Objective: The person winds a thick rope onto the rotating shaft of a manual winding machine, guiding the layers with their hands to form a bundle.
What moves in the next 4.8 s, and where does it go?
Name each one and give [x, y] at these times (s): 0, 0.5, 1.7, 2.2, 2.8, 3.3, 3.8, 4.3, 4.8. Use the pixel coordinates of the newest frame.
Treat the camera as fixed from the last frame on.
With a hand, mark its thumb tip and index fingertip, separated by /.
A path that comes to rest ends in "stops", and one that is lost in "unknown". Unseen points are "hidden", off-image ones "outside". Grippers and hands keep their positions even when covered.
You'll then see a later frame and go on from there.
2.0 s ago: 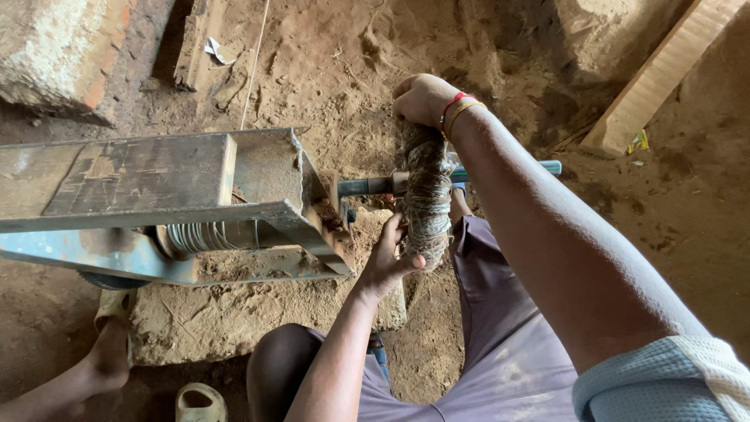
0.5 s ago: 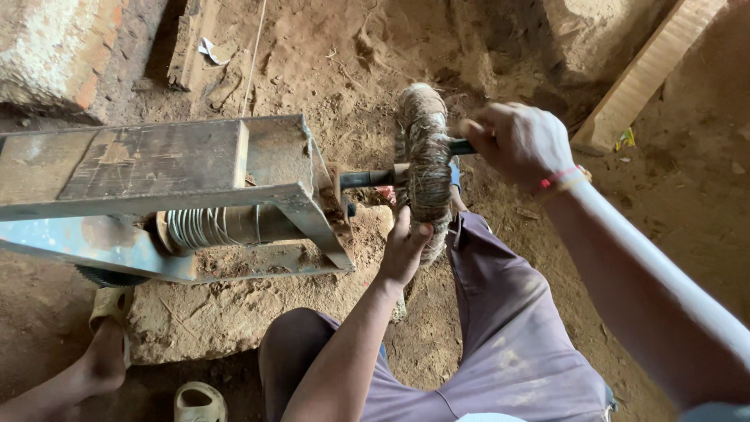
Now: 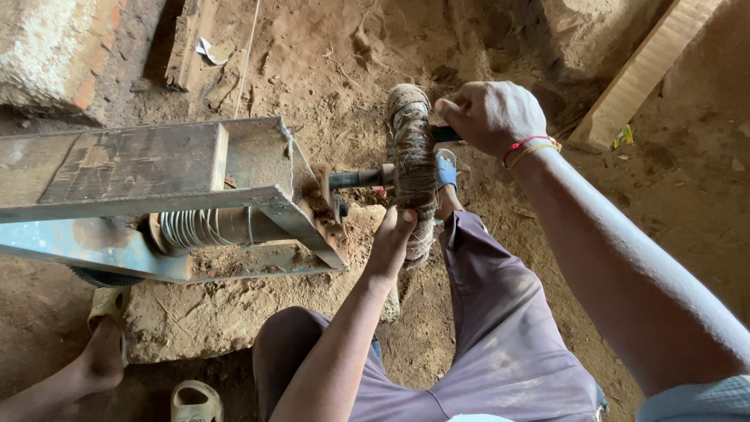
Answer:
left hand: [410, 216]/[415, 202] [414, 251]/[417, 228] [426, 249]/[426, 224] [431, 241]/[426, 218] [437, 247]/[429, 209] [435, 241]/[427, 216] [436, 242]/[428, 220] [436, 228]/[429, 211] [434, 242]/[424, 212]
right hand: [438, 103]/[459, 110] [435, 98]/[458, 105] [433, 71]/[454, 80] [432, 66]/[452, 74] [431, 61]/[451, 68] [441, 40]/[458, 60] [428, 101]/[454, 87] [427, 103]/[451, 100] [429, 103]/[449, 102]

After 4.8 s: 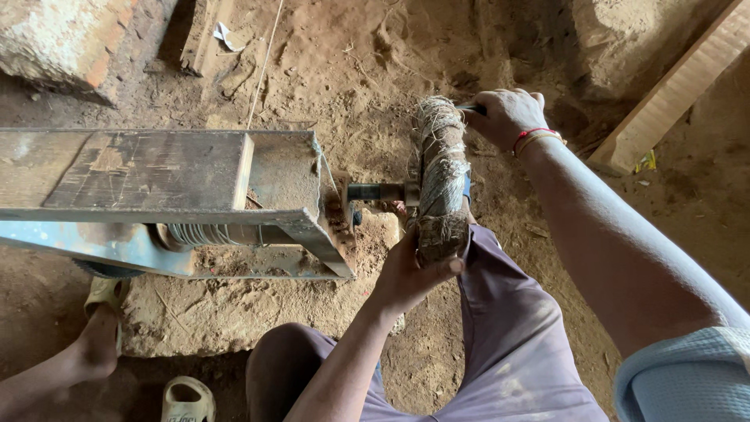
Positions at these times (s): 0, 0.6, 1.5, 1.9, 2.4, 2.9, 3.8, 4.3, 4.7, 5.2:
left hand: [459, 269]/[446, 232] [447, 270]/[444, 237] [456, 244]/[447, 239] [451, 267]/[433, 243] [441, 271]/[425, 211] [449, 250]/[442, 215] [437, 263]/[440, 216] [442, 262]/[444, 241] [441, 255]/[447, 241] [438, 235]/[446, 226]
right hand: [459, 115]/[479, 115] [460, 115]/[478, 114] [461, 119]/[464, 109] [458, 120]/[464, 115] [457, 121]/[463, 116] [463, 132]/[462, 122] [461, 133]/[466, 132] [461, 131]/[468, 135] [467, 136]/[467, 135] [467, 150]/[469, 145]

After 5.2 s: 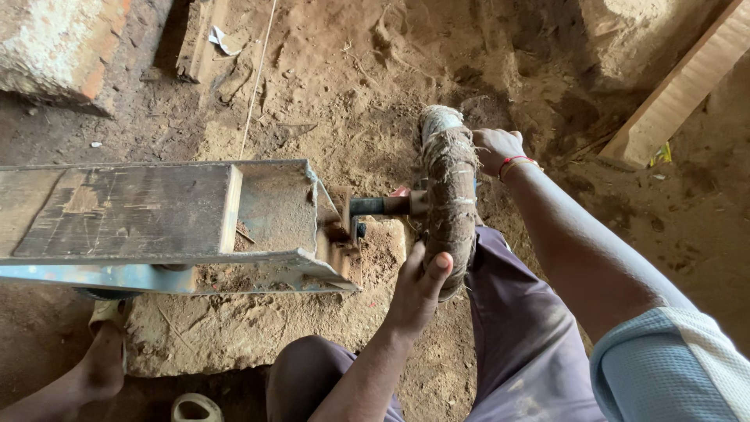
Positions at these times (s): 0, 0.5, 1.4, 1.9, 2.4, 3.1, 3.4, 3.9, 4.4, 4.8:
rope-wrapped handwheel with crank handle: [449, 199] [447, 201] [445, 199] [445, 201] [440, 198] [428, 198] [428, 202] [421, 205] [422, 207] [419, 201]
left hand: [441, 262]/[449, 243] [440, 270]/[453, 249] [451, 272]/[454, 273] [450, 244]/[460, 247] [486, 266]/[414, 213] [455, 188]/[446, 121] [452, 175]/[441, 109] [452, 176]/[429, 113] [449, 238]/[457, 182] [445, 214]/[441, 158]
right hand: [469, 155]/[470, 149] [467, 161]/[467, 151] [474, 167]/[471, 164] [466, 187]/[462, 178] [457, 188]/[455, 177] [446, 208]/[452, 195] [438, 220]/[451, 208] [439, 230]/[448, 219] [442, 235]/[446, 221] [443, 237]/[445, 222]

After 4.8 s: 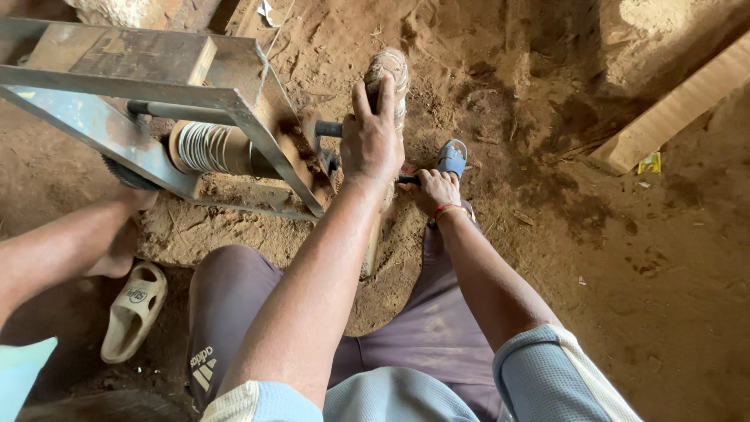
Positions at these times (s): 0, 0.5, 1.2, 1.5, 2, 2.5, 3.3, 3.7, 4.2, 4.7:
rope-wrapped handwheel with crank handle: [384, 134] [385, 133] [372, 150] [376, 143] [380, 142] [386, 142] [390, 139] stops
left hand: [389, 129]/[383, 71] [387, 126]/[387, 63] [383, 123]/[374, 65] [388, 111]/[388, 52] [392, 109]/[385, 50] [397, 104]/[390, 53] [400, 88]/[394, 52] [402, 83]/[397, 57] [401, 80]/[395, 68] [403, 78]/[398, 74]
right hand: [412, 185]/[418, 175] [407, 193]/[416, 179] [402, 206]/[411, 192] [402, 204]/[410, 190] [403, 204]/[416, 202] [406, 208]/[423, 207] [411, 214]/[426, 214] [413, 216]/[427, 216] [414, 216]/[435, 218] [428, 220]/[447, 220]

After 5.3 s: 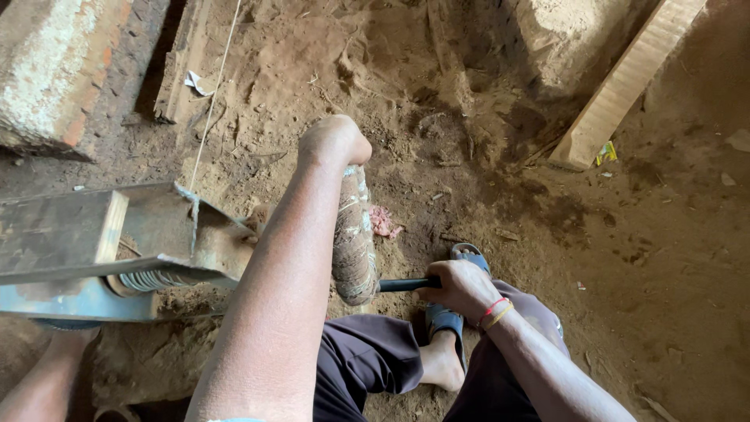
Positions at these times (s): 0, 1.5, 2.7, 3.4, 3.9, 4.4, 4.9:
left hand: [350, 153]/[337, 138] [341, 173]/[325, 136] [344, 155]/[335, 142] [346, 150]/[341, 137] [347, 151]/[337, 132] [356, 151]/[341, 138] [350, 155]/[327, 138]
right hand: [418, 297]/[436, 287] [405, 288]/[414, 281] [419, 270]/[422, 270] [425, 274]/[426, 269] [428, 262]/[427, 260] [427, 266]/[426, 264] [414, 275]/[420, 275]

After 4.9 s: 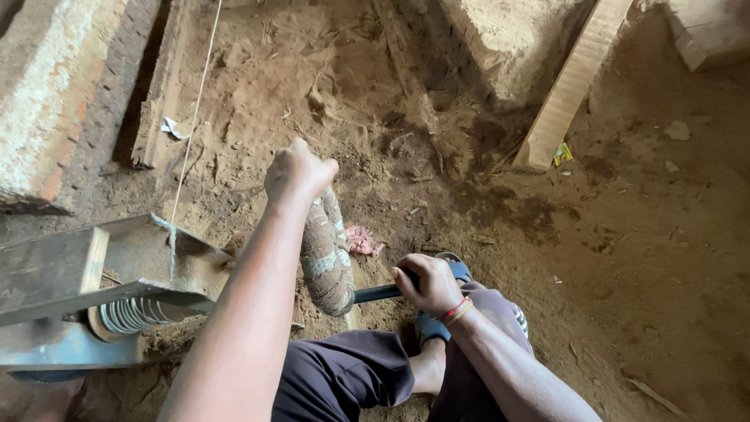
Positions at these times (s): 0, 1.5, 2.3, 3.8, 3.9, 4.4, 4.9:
rope-wrapped handwheel with crank handle: [323, 234] [327, 234] [329, 230] [343, 227] [342, 227] [335, 231] [334, 231]
left hand: [324, 170]/[302, 157] [328, 195]/[294, 149] [328, 182]/[309, 150] [342, 167]/[339, 164] [342, 166]/[339, 165] [343, 166]/[335, 159] [345, 203]/[303, 156]
right hand: [394, 272]/[400, 272] [404, 257]/[407, 259] [411, 257]/[411, 256] [411, 224]/[411, 223] [413, 219]/[412, 220] [426, 225]/[422, 227] [416, 242]/[417, 242]

